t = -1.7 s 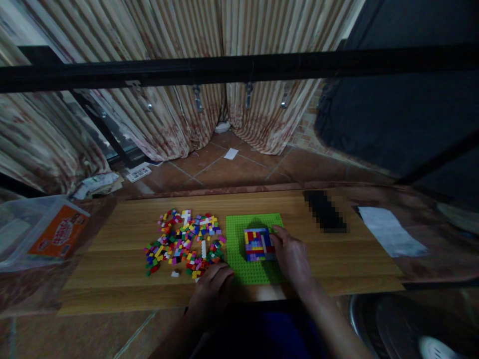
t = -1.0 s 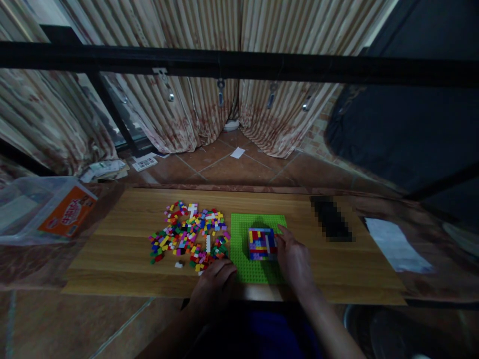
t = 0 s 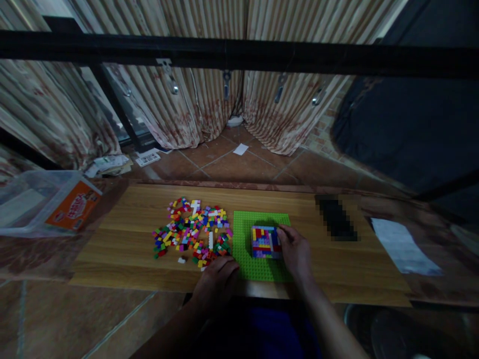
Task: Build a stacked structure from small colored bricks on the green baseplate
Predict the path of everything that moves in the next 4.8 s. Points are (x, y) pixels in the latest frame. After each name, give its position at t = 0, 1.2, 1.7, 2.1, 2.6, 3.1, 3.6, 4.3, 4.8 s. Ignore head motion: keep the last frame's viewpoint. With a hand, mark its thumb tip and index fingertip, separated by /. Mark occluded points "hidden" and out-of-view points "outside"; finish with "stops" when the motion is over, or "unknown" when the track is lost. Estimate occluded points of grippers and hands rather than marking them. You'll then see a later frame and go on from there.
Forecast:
small yellow brick: hidden hidden hidden hidden (224, 243) (220, 252) hidden hidden (213, 250)
left hand: (235, 272)/(241, 269) (236, 280)/(241, 279) (236, 280)/(242, 278) (236, 280)/(243, 277) (225, 265)/(228, 262) (222, 249)/(224, 250) (222, 251)/(220, 250) (217, 247)/(215, 246) (217, 247)/(215, 246)
right hand: (279, 230)/(276, 227) (232, 241)/(225, 238) (227, 239)/(222, 237) (230, 235)/(222, 234) (233, 241)/(224, 236) (224, 249)/(220, 246) (219, 249)/(216, 246) (226, 239)/(220, 237) (226, 244)/(218, 242)

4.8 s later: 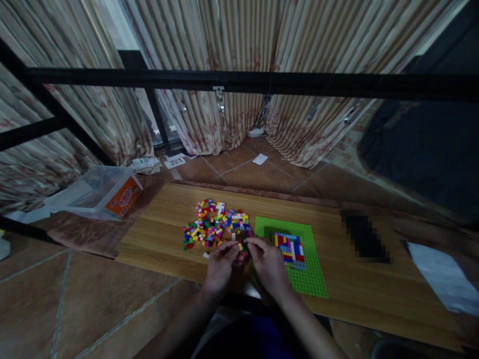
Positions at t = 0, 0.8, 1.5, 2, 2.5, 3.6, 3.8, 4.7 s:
small yellow brick: (240, 246) (303, 247) hidden hidden hidden (301, 245) stops
small red brick: (241, 257) hidden hidden hidden hidden hidden hidden (304, 251)
left hand: (243, 245)/(240, 244) (257, 258)/(254, 259) (309, 272)/(299, 245) (310, 272)/(300, 244) (310, 275)/(307, 248) (287, 260)/(286, 255) (287, 262)/(287, 258) (272, 270)/(272, 264)
right hand: (250, 244)/(242, 241) (308, 249)/(303, 248) (310, 244)/(306, 244) (302, 240)/(300, 242) (301, 240)/(300, 242) (283, 265)/(276, 261) (282, 268)/(276, 265) (308, 252)/(305, 252)

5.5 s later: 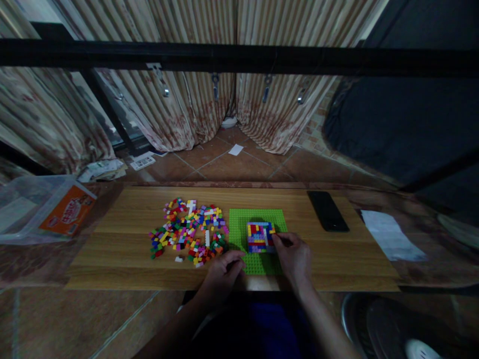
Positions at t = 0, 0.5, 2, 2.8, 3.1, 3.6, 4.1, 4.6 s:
left hand: (243, 263)/(246, 257) (243, 263)/(247, 258) (224, 235)/(224, 237) (263, 237)/(269, 239) (269, 235)/(275, 234) stops
right hand: (275, 233)/(275, 237) (272, 233)/(273, 237) (282, 241)/(277, 240) stops

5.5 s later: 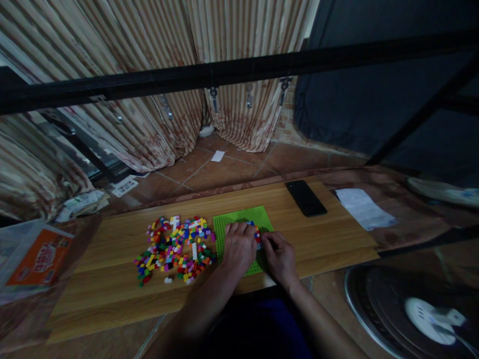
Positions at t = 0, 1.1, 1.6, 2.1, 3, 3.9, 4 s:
small dark green brick: hidden hidden hidden hidden (214, 260) (234, 272) (237, 270)
left hand: (254, 237)/(256, 236) (258, 235)/(256, 241) (256, 239)/(256, 240) (150, 253)/(153, 250) (144, 259)/(148, 254) (233, 277)/(238, 274) (236, 275)/(241, 273)
right hand: (264, 238)/(259, 239) (264, 238)/(259, 239) (264, 238)/(260, 239) (265, 239)/(261, 238) (215, 263)/(210, 258) (238, 274)/(232, 270) (241, 272)/(235, 269)

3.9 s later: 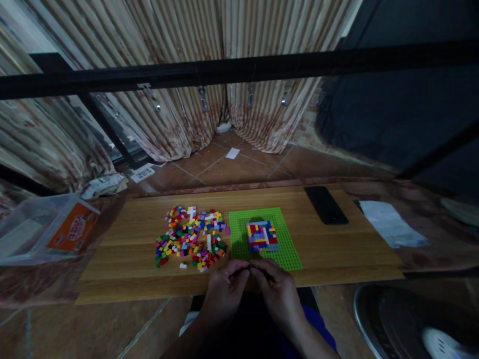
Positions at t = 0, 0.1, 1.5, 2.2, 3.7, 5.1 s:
small dark green brick: (249, 267) (252, 265) (273, 235) (272, 236) hidden hidden
left hand: (247, 272)/(253, 270) (251, 270)/(256, 269) (244, 265)/(246, 264) (246, 258)/(248, 253) (268, 237)/(275, 230) (203, 245)/(206, 240)
right hand: (253, 270)/(247, 265) (257, 268)/(250, 264) (275, 235)/(274, 238) (275, 236)/(272, 239) (276, 233)/(272, 233) (285, 231)/(281, 233)

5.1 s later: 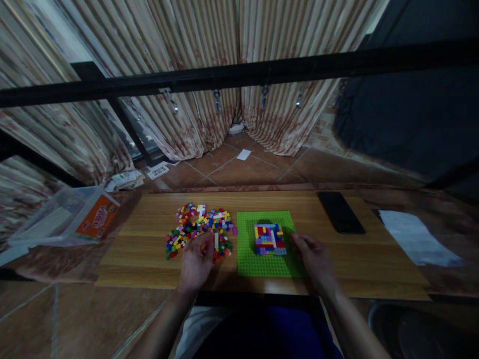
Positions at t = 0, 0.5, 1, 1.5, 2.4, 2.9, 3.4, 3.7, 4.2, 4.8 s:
long white brick: (216, 240) (216, 240) hidden hidden (229, 237) (264, 237) (272, 237) (272, 240) stops
left hand: (210, 242)/(213, 237) (209, 241)/(212, 237) (218, 239)/(216, 242) (218, 239)/(219, 239) (224, 241)/(227, 240) (259, 240)/(267, 237) (267, 238)/(276, 235) (270, 238)/(275, 238) (270, 240)/(276, 241) (272, 241)/(275, 247)
right hand: (293, 234)/(289, 237) (282, 234)/(281, 235) (288, 233)/(284, 235) (303, 238)/(299, 240) (302, 242)/(297, 239) stops

